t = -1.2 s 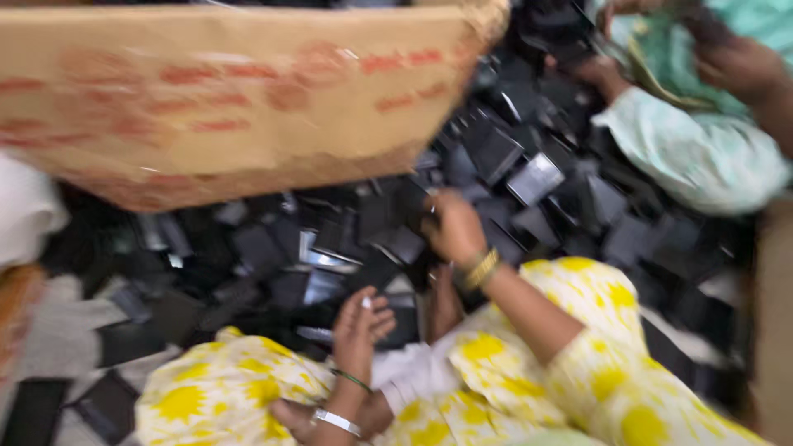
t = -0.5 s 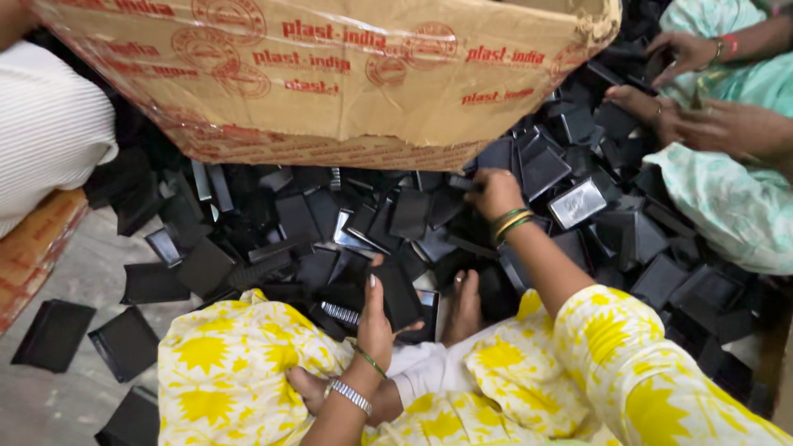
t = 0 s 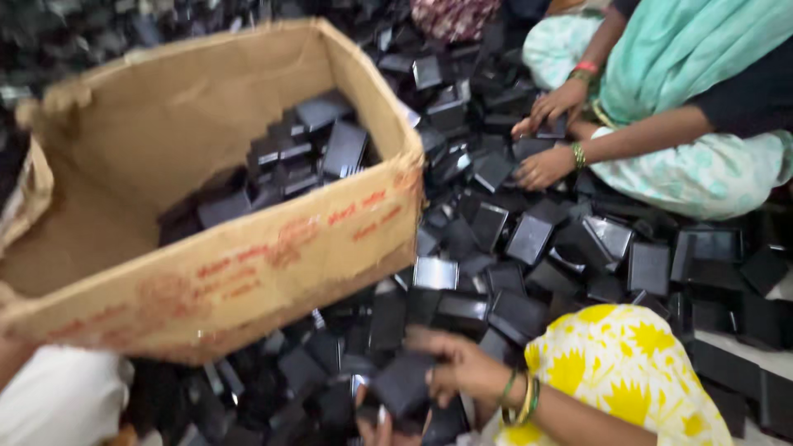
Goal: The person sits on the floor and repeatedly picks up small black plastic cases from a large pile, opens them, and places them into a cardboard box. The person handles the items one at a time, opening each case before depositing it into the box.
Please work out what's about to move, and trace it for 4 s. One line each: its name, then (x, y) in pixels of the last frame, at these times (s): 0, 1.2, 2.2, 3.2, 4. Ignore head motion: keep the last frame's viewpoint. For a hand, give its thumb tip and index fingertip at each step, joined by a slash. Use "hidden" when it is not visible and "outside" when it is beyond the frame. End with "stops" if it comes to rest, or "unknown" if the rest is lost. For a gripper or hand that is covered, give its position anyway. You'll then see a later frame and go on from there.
black plastic case: (404, 384) (380, 365) (368, 389) hidden hidden
black plastic case: hidden hidden hidden (408, 371) (397, 406)
left hand: (381, 395)/(362, 373) (406, 382)/(354, 353) (366, 392)/(348, 361) (379, 395)/(381, 378) (351, 406)/(394, 370)
right hand: (428, 382)/(412, 336) (416, 359)/(397, 342) (402, 410)/(374, 368) (463, 309)/(461, 285) (487, 264)/(468, 245)

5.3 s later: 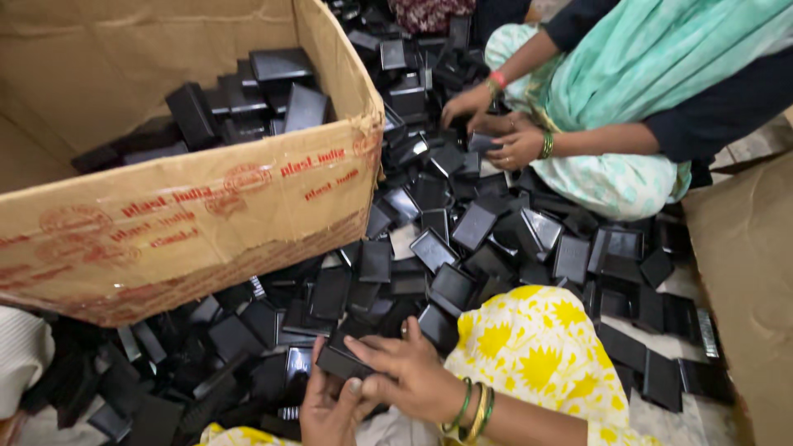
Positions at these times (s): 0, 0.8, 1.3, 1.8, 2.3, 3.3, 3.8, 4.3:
large cardboard box: (174, 167) (158, 159) (232, 179) (229, 181) (233, 181) (168, 186) stops
black plastic case: (347, 353) (216, 139) stops
black plastic case: hidden hidden hidden (402, 204) (411, 247) (324, 377) (355, 370) (350, 361)
left hand: (356, 383)/(323, 343) (247, 182)/(190, 157) (207, 267)/(167, 244) (226, 275)/(154, 269) (230, 261)/(154, 241) (334, 374)/(320, 354) (354, 374)/(344, 349) (330, 362)/(341, 355)
right hand: (365, 392)/(352, 342) (437, 153)/(418, 156) (419, 57)/(386, 101) (396, 209)/(407, 194) (416, 245)/(412, 227) (369, 370)/(361, 344) (364, 353)/(363, 339) (360, 403)/(355, 345)

